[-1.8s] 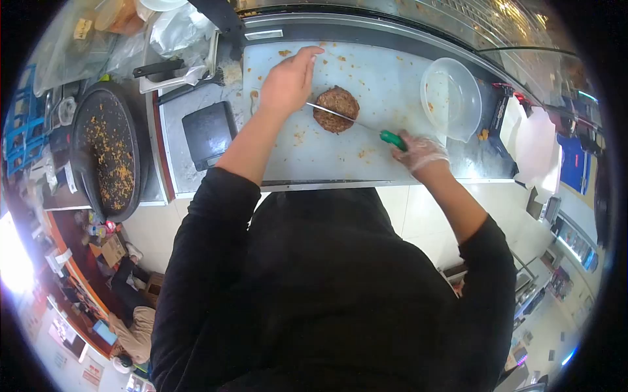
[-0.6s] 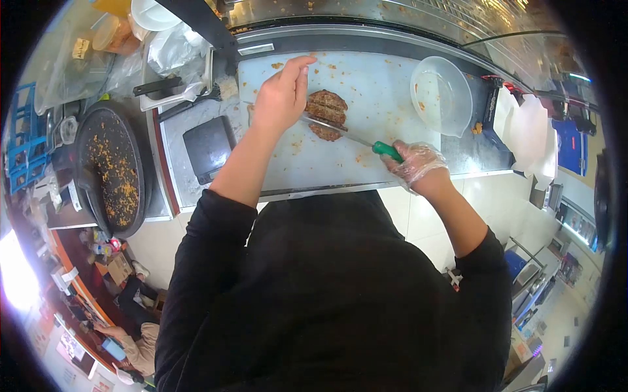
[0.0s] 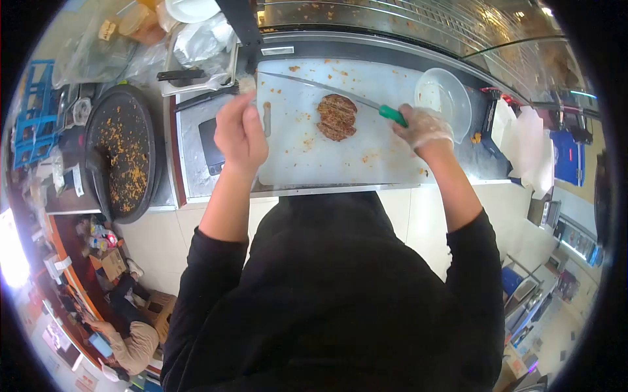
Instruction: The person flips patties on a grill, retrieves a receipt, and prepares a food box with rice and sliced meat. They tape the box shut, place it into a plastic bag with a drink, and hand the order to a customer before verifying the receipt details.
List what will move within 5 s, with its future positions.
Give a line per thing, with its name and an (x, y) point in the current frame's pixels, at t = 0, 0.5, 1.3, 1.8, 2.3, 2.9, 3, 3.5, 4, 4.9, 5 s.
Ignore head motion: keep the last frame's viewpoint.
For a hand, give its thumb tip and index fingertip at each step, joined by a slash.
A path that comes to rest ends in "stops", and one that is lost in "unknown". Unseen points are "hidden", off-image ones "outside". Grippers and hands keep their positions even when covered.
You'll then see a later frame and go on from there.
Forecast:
green-handled knife: (348, 95) (340, 82) stops
brown meat patty: (337, 117) (337, 117) (337, 117) (337, 117) (337, 117) (333, 116) (332, 119) (337, 126) (366, 120) (295, 162) (295, 162)
orange and white takeaway box: hidden hidden (56, 176) (63, 171) (55, 212) (87, 217) (119, 212) (248, 148) (274, 147) (279, 150) (281, 147)
left hand: (250, 109)/(247, 96) (154, 251)/(160, 246) (63, 199)/(60, 199) (61, 187)/(62, 189) (69, 233)/(63, 230) (78, 246)/(81, 247) (103, 236)/(106, 238) (212, 184)/(211, 188) (237, 179)/(230, 180) (246, 174)/(237, 172) (249, 172)/(238, 170)
right hand: (393, 123)/(406, 122) (340, 137)/(343, 103) (329, 154)/(351, 132) (346, 194)/(379, 185) (341, 142)/(366, 118) (331, 141)/(331, 95) (330, 138)/(329, 98) (334, 142)/(339, 111) (362, 108)/(363, 104) (337, 132)/(352, 120) (334, 134)/(352, 112)

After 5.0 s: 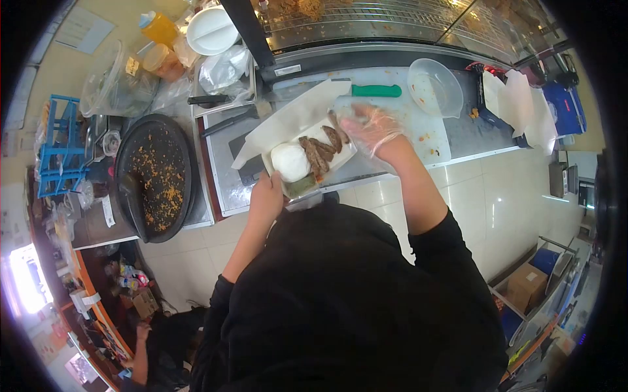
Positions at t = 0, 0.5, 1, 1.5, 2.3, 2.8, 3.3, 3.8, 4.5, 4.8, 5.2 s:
brown meat patty: (321, 152) (321, 152) (321, 152) (307, 128) (129, 252) (93, 258) (78, 237) (78, 237) hidden hidden hidden
orange and white takeaway box: (305, 150) (295, 125) (295, 125) (301, 138) (137, 261) (98, 261) (82, 235) (74, 227) (94, 222) (88, 226) (89, 226)
left hand: (280, 174)/(270, 177) (338, 148)/(309, 124) (329, 115)/(284, 53) (258, 136)/(254, 142) (123, 298)/(131, 296) (98, 281)/(101, 276) (84, 250)/(80, 249) (79, 231)/(70, 225) (91, 227)/(89, 217) (80, 230)/(81, 221) (81, 225)/(81, 216)
right hand: (348, 122)/(359, 104) (327, 128)/(346, 100) (369, 140)/(375, 117) (375, 130)/(381, 115) (164, 250)/(175, 247) (103, 238)/(106, 233) (82, 223)/(84, 219) (75, 240)/(77, 232) (92, 226)/(100, 224) (90, 224)/(95, 216) (90, 224)/(96, 218)

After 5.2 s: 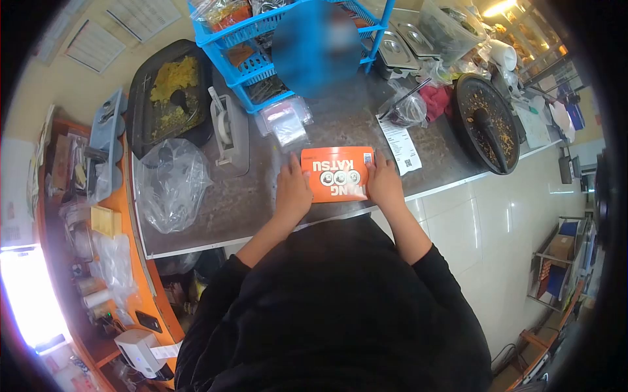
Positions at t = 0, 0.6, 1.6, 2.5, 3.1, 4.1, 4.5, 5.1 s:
orange and white takeaway box: (337, 174) (337, 175) (336, 173) (224, 223) (220, 221) (220, 223) (221, 223) (198, 224)
left hand: (307, 172)/(296, 156) (305, 177)/(297, 161) (339, 183)/(322, 153) (236, 243)/(219, 202) (235, 242)/(221, 199) (237, 250)/(220, 199) (237, 247)/(212, 193) (143, 195)/(122, 189)
right hand: (369, 164)/(379, 157) (367, 168)/(375, 161) (355, 150)/(357, 145) (248, 202)/(245, 201) (232, 177)/(240, 177) (267, 168)/(275, 170) (234, 197)/(238, 188) (227, 244)/(201, 203)

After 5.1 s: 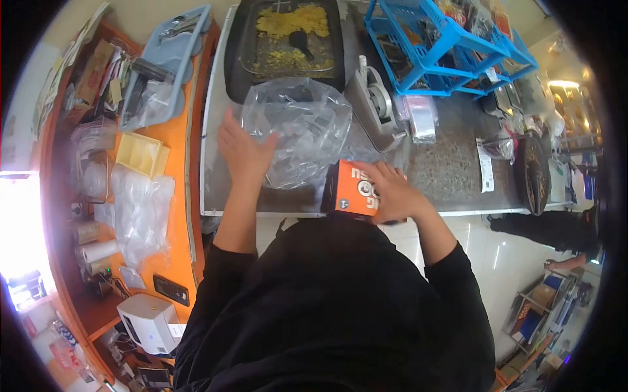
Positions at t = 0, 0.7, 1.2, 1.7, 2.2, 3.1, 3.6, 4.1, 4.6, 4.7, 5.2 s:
orange and white takeaway box: (364, 190) (297, 161) (308, 160) (322, 149) (354, 147) (307, 150) (314, 151) (300, 170) (292, 183) (283, 190) (310, 171)
clear plastic bag: (295, 132) (285, 157) (300, 152) (300, 133) (413, 134) (309, 134) (303, 144) (297, 158) (295, 152) (279, 159) (312, 154)
white paper receipt: (486, 166) (486, 166) (486, 166) (486, 166) (486, 166) (503, 142) (312, 169) (335, 172) hidden hidden hidden
bagged drink cup with straw: (500, 148) (500, 148) (500, 148) (500, 148) (494, 131) (473, 116) stops
left hand: (267, 131)/(237, 112) (223, 157)/(230, 147) (239, 140)/(234, 124) (196, 150)/(181, 139) (440, 190)/(458, 185) (270, 135)/(198, 121) (225, 148)/(235, 128) (260, 179)/(249, 142) (297, 205)/(254, 171) (300, 196)/(266, 154) (319, 197)/(302, 145)
right hand: (375, 219)/(358, 167) (312, 176)/(279, 154) (323, 167)/(303, 152) (501, 131)/(503, 132) (489, 131)/(504, 128) (508, 142)/(509, 137) (332, 181)/(330, 169) (339, 144)/(336, 93) (267, 140)/(272, 102) (249, 169)/(249, 135) (327, 194)/(320, 110)

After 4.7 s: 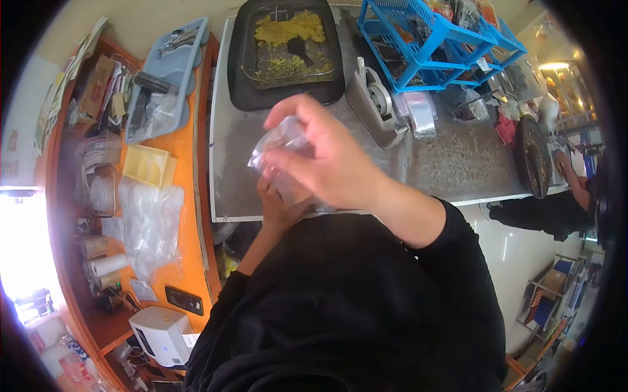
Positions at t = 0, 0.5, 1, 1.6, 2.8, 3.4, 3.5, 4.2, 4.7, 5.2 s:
orange and white takeaway box: (297, 186) (323, 164) (338, 181) (338, 181) (338, 181) (331, 162) (331, 158) (326, 183) stops
clear plastic bag: (289, 159) (321, 154) (351, 162) (332, 169) (334, 168) (332, 162) (333, 159) (333, 166) (338, 177) (331, 176)
white paper receipt: hidden hidden hidden hidden hidden (360, 150) (361, 147) (373, 165) stops
left hand: (314, 191)/(278, 153) (335, 186)/(315, 139) (292, 134)/(321, 131) (322, 134)/(335, 141) (299, 135)/(302, 137) (301, 189)/(290, 176) (296, 186)/(292, 179) (300, 143)/(300, 139) (325, 161)/(318, 145) (322, 170)/(311, 132)
right hand: (270, 161)/(268, 130) (343, 181)/(331, 103) (394, 129)/(382, 130) (336, 165)/(332, 147) (363, 166)/(365, 169) (360, 190)/(367, 171) (366, 186)/(370, 176) (368, 178)/(366, 167) (352, 171)/(354, 153) (332, 165)/(340, 154)

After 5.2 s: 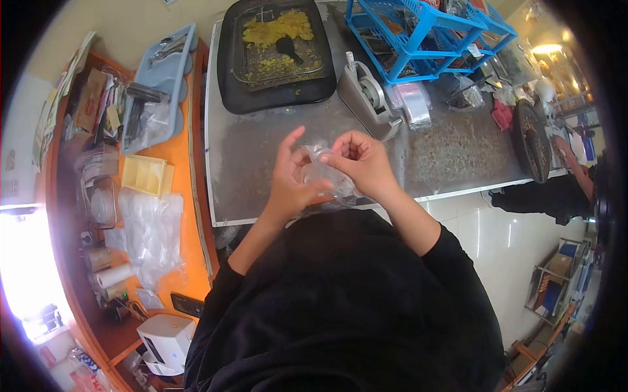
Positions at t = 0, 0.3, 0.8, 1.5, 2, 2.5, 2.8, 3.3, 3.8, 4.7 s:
clear plastic bag: (326, 173) (321, 173) (330, 178) (357, 162) (357, 165) (343, 170) (347, 171) (350, 171) stops
bagged drink cup with straw: (465, 93) (465, 93) (465, 93) (470, 94) (453, 138) (406, 161) stops
left hand: (316, 167)/(302, 130) (321, 164)/(303, 129) (326, 179)/(323, 142) (335, 141)/(317, 121) (388, 163)/(383, 155) (386, 168)/(380, 164) (380, 160)/(379, 158) (377, 156)/(379, 148) (378, 152)/(361, 124) (390, 172)/(386, 147)
right hand: (326, 162)/(334, 150) (323, 172)/(330, 169) (335, 152)/(331, 159) (467, 96)/(482, 88) (448, 156)/(453, 129) (399, 181)/(404, 154) (412, 186)/(415, 174) (406, 177)/(405, 175) (401, 160)/(399, 156) (397, 173)/(398, 169)

